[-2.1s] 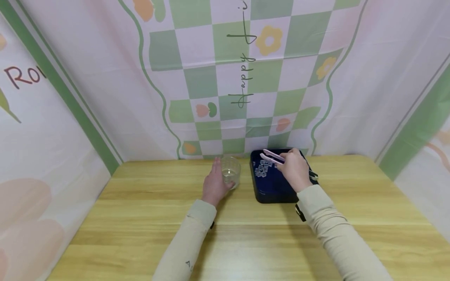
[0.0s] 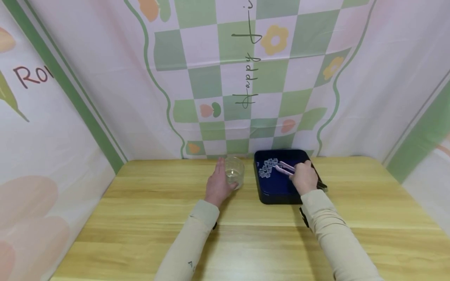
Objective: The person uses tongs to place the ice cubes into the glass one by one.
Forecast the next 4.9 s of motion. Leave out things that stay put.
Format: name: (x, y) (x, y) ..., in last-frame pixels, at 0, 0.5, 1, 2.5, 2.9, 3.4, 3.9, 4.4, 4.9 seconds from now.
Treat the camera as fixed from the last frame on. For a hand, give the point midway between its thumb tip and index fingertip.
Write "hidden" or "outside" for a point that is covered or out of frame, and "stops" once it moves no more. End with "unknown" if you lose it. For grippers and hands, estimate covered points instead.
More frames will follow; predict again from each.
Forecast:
pink-tipped tongs: (291, 170) (291, 171) (292, 171) (281, 163) (271, 163) (258, 166) (255, 169) stops
clear ice cube: (277, 165) (276, 167) (277, 166) (263, 156) (253, 157) (240, 161) (236, 164) stops
right hand: (302, 174) (302, 174) (303, 174) (292, 164) (282, 164) (268, 168) (264, 171) stops

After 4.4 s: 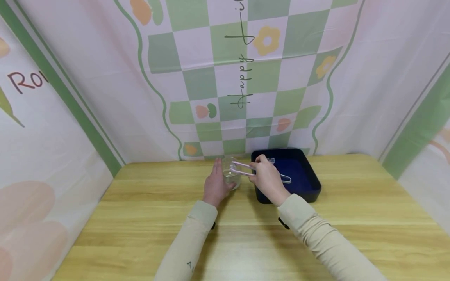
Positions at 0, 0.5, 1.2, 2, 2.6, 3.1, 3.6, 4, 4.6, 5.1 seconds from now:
pink-tipped tongs: (250, 169) (250, 170) (251, 170) (264, 163) (276, 166) (281, 173) (280, 176) stops
right hand: (259, 172) (258, 173) (259, 171) (274, 165) (287, 168) (292, 175) stops

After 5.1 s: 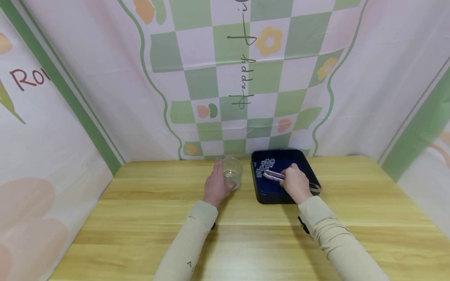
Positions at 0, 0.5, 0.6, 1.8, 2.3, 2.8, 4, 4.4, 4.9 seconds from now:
pink-tipped tongs: (281, 177) (282, 174) (283, 174) (263, 166) (254, 170) (252, 171) (277, 161) (279, 163) (277, 170)
clear ice cube: (265, 173) (266, 170) (266, 170) (243, 161) (235, 165) (233, 166) hidden hidden hidden
right hand: (291, 178) (293, 176) (293, 176) (272, 168) (263, 172) (260, 172) (286, 161) (288, 165) (287, 171)

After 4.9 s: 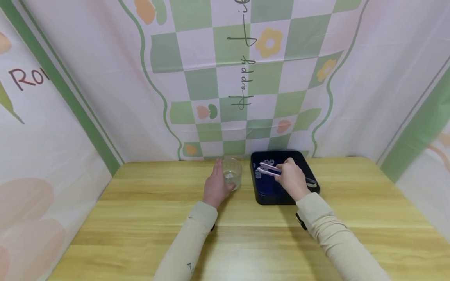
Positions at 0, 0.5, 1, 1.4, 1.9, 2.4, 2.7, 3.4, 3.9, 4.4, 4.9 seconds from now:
pink-tipped tongs: (276, 171) (275, 177) (275, 178) (276, 179) (277, 179) (278, 178) (279, 174) (273, 167) (262, 167) (252, 172) (252, 173)
clear ice cube: (258, 176) (258, 176) (259, 174) (260, 175) (261, 175) (262, 174) (262, 170) (255, 162) (243, 162) (233, 167) (233, 169)
right hand: (286, 172) (284, 177) (285, 180) (286, 181) (287, 181) (289, 179) (289, 176) (284, 168) (270, 169) (261, 174) (260, 174)

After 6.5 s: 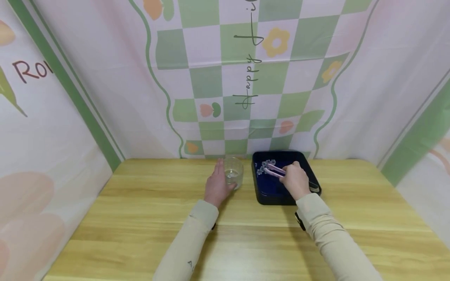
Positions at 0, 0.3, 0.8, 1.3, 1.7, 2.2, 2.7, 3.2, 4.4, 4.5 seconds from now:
pink-tipped tongs: (281, 173) (281, 174) (280, 175) (280, 176) (280, 177) (283, 175) (285, 171) (279, 166) (252, 171) (252, 171)
clear ice cube: (266, 170) (266, 170) (265, 171) (265, 171) (265, 171) (267, 170) (268, 165) (259, 158) (233, 167) (233, 167)
right hand: (292, 175) (292, 176) (290, 178) (290, 177) (290, 178) (294, 177) (295, 173) (288, 167) (261, 173) (261, 173)

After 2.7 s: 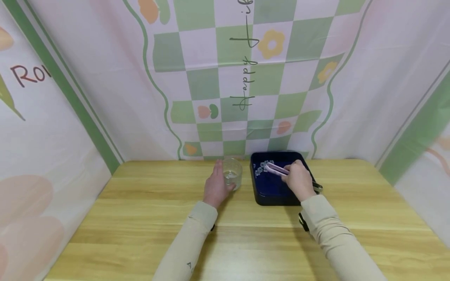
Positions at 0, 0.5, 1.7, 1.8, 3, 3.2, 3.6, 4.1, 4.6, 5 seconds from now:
pink-tipped tongs: (283, 172) (277, 166) (250, 171) (250, 171) (261, 163) (266, 162) (274, 166) (273, 173) stops
clear ice cube: (266, 165) (257, 159) (231, 168) (231, 168) hidden hidden hidden hidden hidden hidden
right hand: (293, 173) (286, 167) (259, 173) (259, 174) (270, 165) (276, 164) (284, 167) (283, 175) stops

